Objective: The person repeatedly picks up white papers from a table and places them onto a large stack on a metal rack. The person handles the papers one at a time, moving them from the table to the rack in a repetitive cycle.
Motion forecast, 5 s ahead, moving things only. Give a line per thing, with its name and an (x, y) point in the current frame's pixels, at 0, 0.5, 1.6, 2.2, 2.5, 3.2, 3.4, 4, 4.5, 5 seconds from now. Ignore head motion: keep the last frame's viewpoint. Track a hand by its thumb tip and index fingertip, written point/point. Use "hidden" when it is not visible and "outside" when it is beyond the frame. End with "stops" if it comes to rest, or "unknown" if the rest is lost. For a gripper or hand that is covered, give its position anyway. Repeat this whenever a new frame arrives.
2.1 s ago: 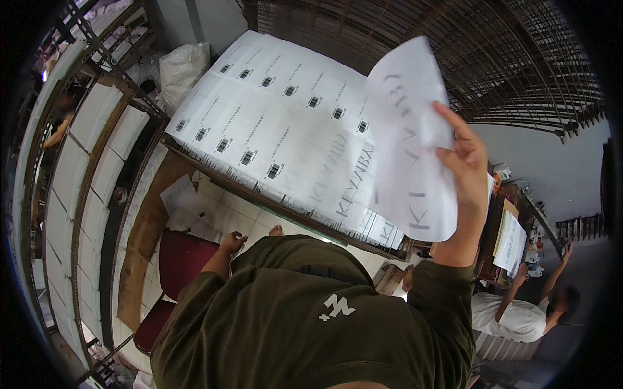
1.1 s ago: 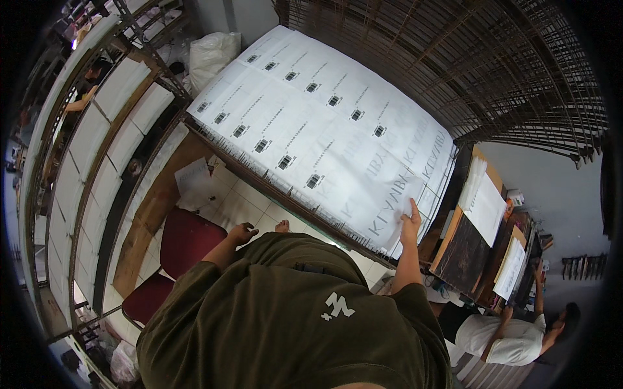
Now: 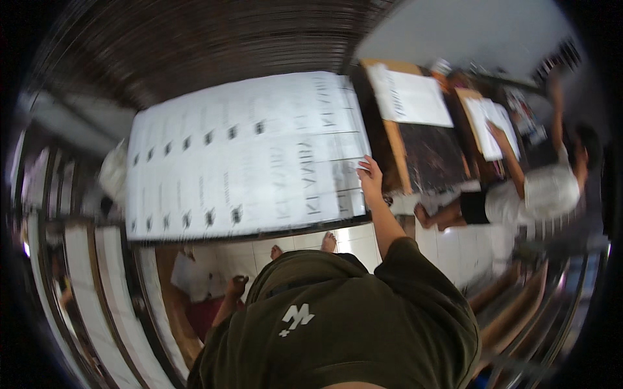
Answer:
white KLAMBY printed sheet: hidden (496, 126) (390, 109) (317, 130) (312, 173) (307, 181) stops
left hand: (247, 279)/(243, 277) (251, 260)/(249, 258) (268, 272)/(261, 272) (258, 277)/(252, 277) (256, 276)/(251, 275) (256, 276)/(250, 276) (256, 276)/(250, 276) (254, 274)/(250, 269) (257, 261)/(255, 259) (272, 259)/(270, 257)
right hand: (359, 172)/(365, 157) (431, 163)/(436, 168) (391, 107)/(378, 81) (395, 121)/(379, 78) (375, 173)/(370, 149) (365, 182)/(360, 162) (366, 182)/(361, 161) (379, 183)/(383, 173) (392, 204)/(394, 199) (443, 175)/(447, 180)

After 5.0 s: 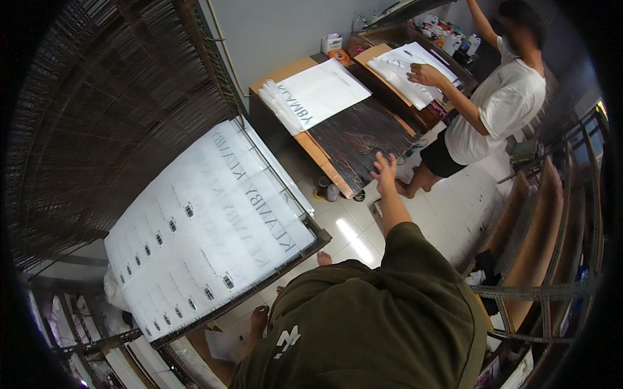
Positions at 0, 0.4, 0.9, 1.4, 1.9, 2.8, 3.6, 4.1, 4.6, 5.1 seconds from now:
white KLAMBY printed sheet: (417, 70) (417, 70) (358, 134) (236, 151) (186, 153) (227, 171) (233, 170) stops
left hand: (268, 309)/(266, 307) (267, 319)/(265, 320) (264, 280)/(260, 275) (201, 164)/(203, 158) (171, 184)/(150, 166) (228, 218)/(221, 213) (278, 263)/(275, 258) (278, 324)/(272, 320) (273, 308)/(268, 305) (278, 306)/(273, 302)
right hand: (379, 156)/(389, 155) (391, 136)/(403, 143) (368, 143)/(371, 139) (266, 118)/(277, 97) (260, 111)/(263, 93) (289, 177)/(291, 170) (313, 167)/(319, 159) (336, 190)/(351, 172) (339, 205)/(350, 173) (340, 209)/(349, 173)

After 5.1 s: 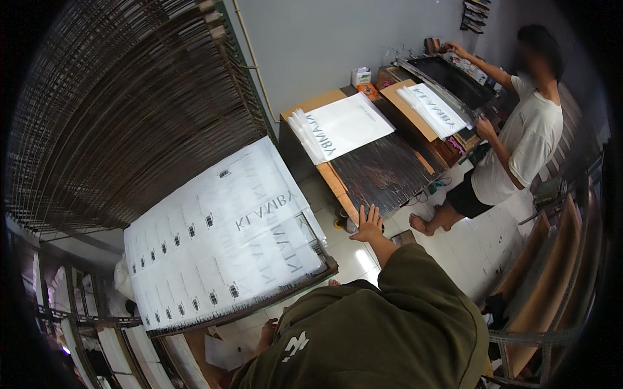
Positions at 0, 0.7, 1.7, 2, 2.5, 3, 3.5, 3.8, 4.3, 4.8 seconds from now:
white KLAMBY printed sheet: hidden hidden hidden hidden hidden hidden (420, 115) (420, 115) (420, 115) (350, 158)
left hand: (280, 324)/(276, 319) (281, 325)/(276, 321) (286, 323)/(280, 321) (287, 324)/(280, 321) (285, 326)/(278, 323) (287, 334)/(281, 333) (285, 331)/(279, 327) (278, 334)/(273, 330) (274, 329)/(269, 323) (279, 312)/(275, 306)

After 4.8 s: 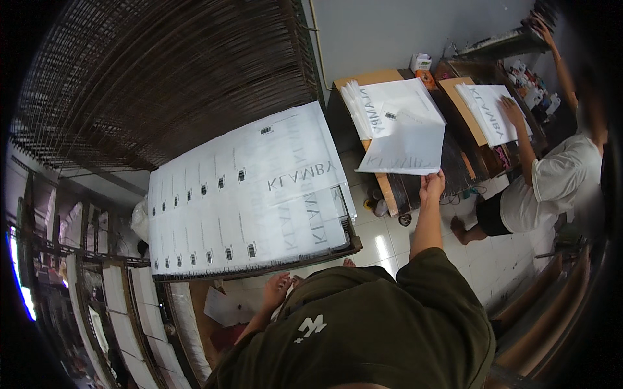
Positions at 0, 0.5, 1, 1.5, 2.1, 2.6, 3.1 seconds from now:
white KLAMBY printed sheet: (404, 141) (303, 199) (243, 142) (265, 176) (287, 181) stops
left hand: (291, 281)/(288, 274) (320, 184)/(341, 186) (222, 125)/(222, 114) (272, 224)/(269, 216) (277, 221)/(274, 215) (273, 218)/(255, 208) (178, 50)/(157, 39)
right hand: (432, 171)/(437, 165) (423, 150)/(425, 143) (346, 78)/(347, 78) (354, 201)/(348, 185) (356, 198)/(354, 187) (357, 192)/(362, 178) (406, 201)/(415, 195)

